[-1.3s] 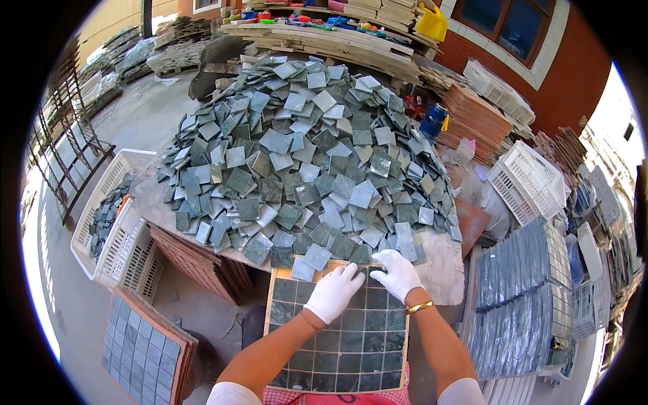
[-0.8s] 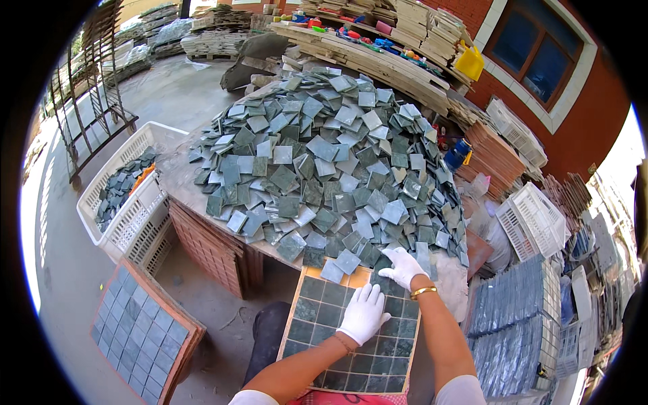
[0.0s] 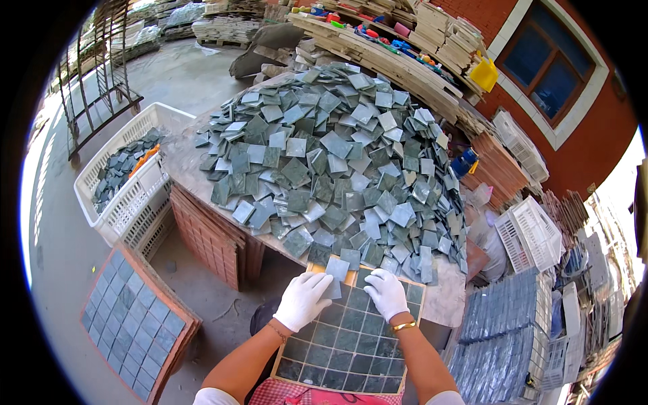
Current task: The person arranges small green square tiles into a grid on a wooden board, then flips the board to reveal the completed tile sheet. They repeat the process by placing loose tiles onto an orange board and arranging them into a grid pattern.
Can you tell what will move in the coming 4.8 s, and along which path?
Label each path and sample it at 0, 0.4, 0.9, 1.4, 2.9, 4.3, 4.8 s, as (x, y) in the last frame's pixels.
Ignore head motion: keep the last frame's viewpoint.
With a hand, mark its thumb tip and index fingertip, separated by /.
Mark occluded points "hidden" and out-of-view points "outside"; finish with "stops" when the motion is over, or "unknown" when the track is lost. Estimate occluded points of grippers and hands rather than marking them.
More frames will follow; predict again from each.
small blue-green square tile: (331, 289) (332, 288) (328, 285) (326, 285) (312, 276) (278, 269) (278, 265)
small green square tile: (337, 268) (337, 268) (337, 268) (337, 268) hidden (316, 262) (322, 254)
dark green square tile: hidden hidden (349, 255) (374, 249) (345, 269) hidden hidden
left hand: (328, 301)/(330, 276) (329, 303)/(331, 280) (328, 298)/(326, 277) (326, 297)/(324, 277) (314, 287)/(305, 267) (280, 275)/(270, 263) (261, 259)/(278, 260)
right hand: (365, 289)/(367, 282) (361, 276)/(359, 266) (354, 262)/(354, 245) (371, 258)/(380, 239) (346, 271)/(350, 260) (318, 272)/(322, 259) (328, 255)/(332, 250)

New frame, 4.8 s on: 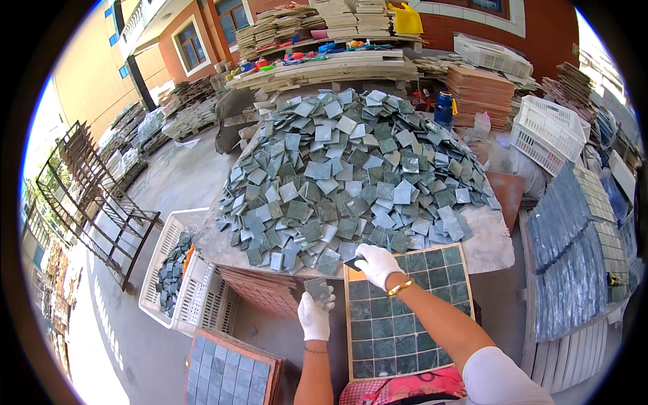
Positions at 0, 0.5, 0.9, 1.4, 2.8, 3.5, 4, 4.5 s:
small blue-green square tile: (317, 291) (338, 261) (346, 265) (356, 268) hidden (355, 272) stops
small green square tile: (354, 263) (422, 341) (416, 339) (436, 336) (441, 333) (457, 317) (466, 310) (421, 300)
small green square tile: (413, 304) (413, 304) (413, 304) (413, 304) (413, 304) (413, 304) (407, 304) (370, 336)
left hand: (304, 291)/(320, 286) (347, 266)/(347, 263) (352, 275)/(349, 260) (354, 276)/(346, 256) (374, 289)/(353, 268) (414, 308)/(414, 293) (412, 311)/(408, 299) (366, 335)/(363, 328)
right hand: (355, 263)/(358, 256) (424, 338)/(421, 332) (417, 340)/(415, 334) (438, 334)/(435, 330) (445, 327)/(442, 323) (457, 325)/(458, 312) (465, 321)/(464, 307) (418, 297)/(415, 293)

